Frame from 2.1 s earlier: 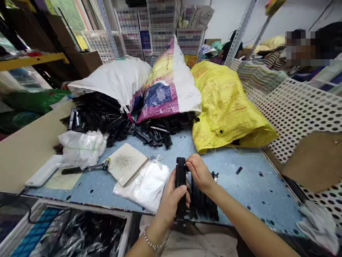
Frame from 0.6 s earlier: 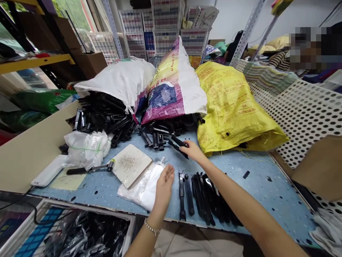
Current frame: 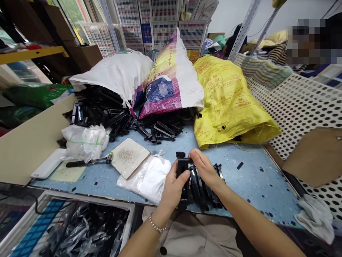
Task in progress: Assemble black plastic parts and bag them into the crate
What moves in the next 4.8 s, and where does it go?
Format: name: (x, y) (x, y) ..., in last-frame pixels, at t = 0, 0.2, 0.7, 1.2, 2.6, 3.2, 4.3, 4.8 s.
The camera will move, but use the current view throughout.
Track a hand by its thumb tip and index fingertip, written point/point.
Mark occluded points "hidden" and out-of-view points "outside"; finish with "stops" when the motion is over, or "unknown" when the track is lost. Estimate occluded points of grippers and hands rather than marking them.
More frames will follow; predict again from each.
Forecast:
black plastic assembly: (197, 187) (197, 187) (197, 187) (197, 187) (197, 187) (197, 187) (179, 185) (185, 174)
black plastic assembly: (182, 178) (171, 179) (175, 189) (181, 189) (163, 160) (161, 195) hidden hidden
left hand: (188, 172)/(185, 166) (175, 164)/(176, 168) (176, 173)/(178, 181) (166, 188)/(168, 191) (141, 181)/(148, 182) (139, 182)/(148, 167) unknown
right hand: (193, 155)/(191, 164) (178, 203)/(178, 195) (205, 181)/(203, 172) (189, 202)/(185, 185) (165, 169)/(164, 170) (170, 196)/(158, 210) (188, 187)/(187, 182) (187, 180)/(184, 179)

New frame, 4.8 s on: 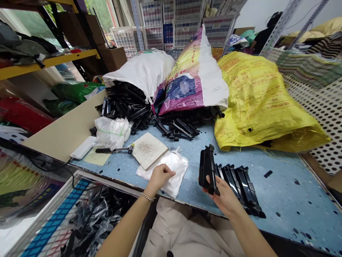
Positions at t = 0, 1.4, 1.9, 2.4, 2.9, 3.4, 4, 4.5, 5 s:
black plastic assembly: (208, 170) (179, 178) (171, 186) (134, 217) hidden hidden hidden hidden hidden
black plastic assembly: (221, 176) (221, 176) (221, 176) (215, 193) (206, 182) (185, 152) (178, 188) (142, 205) (105, 201)
black plastic assembly: (234, 186) (234, 186) (234, 186) (234, 186) (234, 186) (234, 186) (234, 186) (234, 186) (216, 192)
small clear plastic bag: (170, 173) (177, 172) (170, 177) (132, 216) hidden hidden hidden hidden hidden
small clear plastic bag: hidden hidden hidden hidden (170, 173) (168, 173) (169, 168) (139, 195) (105, 200)
left hand: (174, 173)/(169, 176) (173, 203)/(189, 180) (163, 225)/(184, 207) (144, 213)/(146, 218) (174, 177)/(171, 179) (175, 176)/(169, 176) (157, 176)/(166, 161) (129, 233)/(143, 229) (111, 211)/(113, 215)
right hand: (207, 178)/(204, 177) (182, 186)/(179, 187) (176, 207)/(171, 195) (215, 174)/(204, 177) (217, 177)/(210, 174) (185, 165)/(181, 165) (188, 201)/(178, 209) (183, 208)/(174, 198) (226, 175)/(214, 175)

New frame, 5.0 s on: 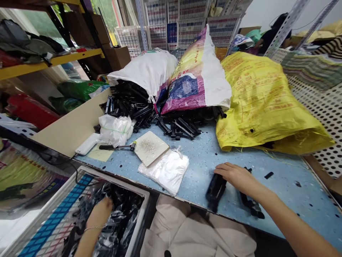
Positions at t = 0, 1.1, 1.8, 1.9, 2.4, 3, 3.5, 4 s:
black plastic assembly: (216, 190) (189, 147) (188, 173) (184, 179) (151, 193) hidden hidden hidden
black plastic assembly: (251, 198) (251, 198) (251, 198) (251, 198) (251, 198) (222, 179) (199, 160) (188, 152)
small clear plastic bag: hidden (169, 172) (171, 170) (174, 167) (147, 186) hidden hidden hidden
left hand: (113, 205)/(115, 209) (178, 172)/(169, 171) (161, 168)/(171, 154) (163, 170)/(172, 154) (138, 224)/(155, 213) (158, 182)/(160, 182) (175, 170)/(171, 173) (175, 172)/(169, 173)
right hand: (226, 175)/(214, 174) (190, 158)/(188, 159) (193, 182)/(186, 185) (191, 188)/(182, 193) (202, 198)/(192, 188) (231, 182)/(225, 177) (199, 170)/(195, 171) (188, 161)/(187, 161)

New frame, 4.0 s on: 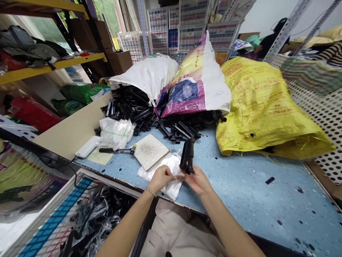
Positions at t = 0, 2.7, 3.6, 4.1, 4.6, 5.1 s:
black plastic assembly: hidden (215, 155) (212, 164) (242, 176) stops
black plastic assembly: hidden hidden hidden (188, 130) (212, 171) (197, 167)
right hand: (188, 166)/(187, 166) (213, 194)/(208, 181) (209, 176)/(208, 179) (191, 144)/(191, 136) (213, 158)/(210, 155) (201, 181)/(199, 183)

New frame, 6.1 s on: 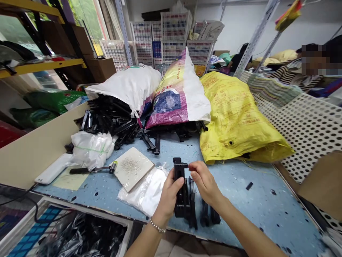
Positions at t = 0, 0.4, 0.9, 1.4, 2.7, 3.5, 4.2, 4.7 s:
black plastic assembly: (180, 188) (174, 189) (189, 204) (210, 209) stops
black plastic assembly: hidden hidden hidden hidden (171, 190) (194, 198) stops
black plastic assembly: hidden hidden hidden hidden hidden (187, 186) (172, 192) (178, 201)
left hand: (182, 178)/(179, 170) (175, 174)/(178, 178) (187, 192)/(181, 181) (192, 198)/(190, 183) (177, 179)/(171, 175) (178, 172)/(188, 169) (173, 175)/(177, 183) (181, 186)/(178, 176)
right hand: (191, 174)/(188, 173) (183, 206)/(182, 205) (183, 138)/(187, 135) (185, 135)/(186, 134) (185, 193)/(184, 200) (200, 187)/(190, 194) (179, 214)/(179, 214) (209, 190)/(210, 181)

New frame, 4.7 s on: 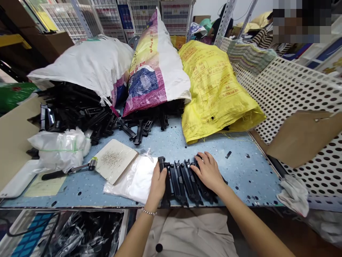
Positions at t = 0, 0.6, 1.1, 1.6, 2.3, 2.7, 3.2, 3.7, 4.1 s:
black plastic assembly: (177, 183) (177, 183) (177, 183) (177, 183) (177, 183) (177, 183) (178, 188) (161, 170) (167, 174)
black plastic assembly: (164, 182) (162, 181) (181, 168) (164, 165) (162, 175) (153, 180) hidden hidden hidden
left hand: (165, 168)/(163, 159) (159, 175)/(154, 168) (148, 184)/(150, 186) (142, 177)/(140, 184) (134, 175)/(140, 167) (140, 199)/(151, 179) unknown
right hand: (193, 166)/(194, 158) (168, 204)/(165, 183) (183, 180)/(180, 172) (167, 174)/(162, 174) (165, 180)/(157, 184) (161, 181)/(153, 190) (174, 175)/(163, 176) (170, 170)/(164, 163) (169, 183)/(165, 180)

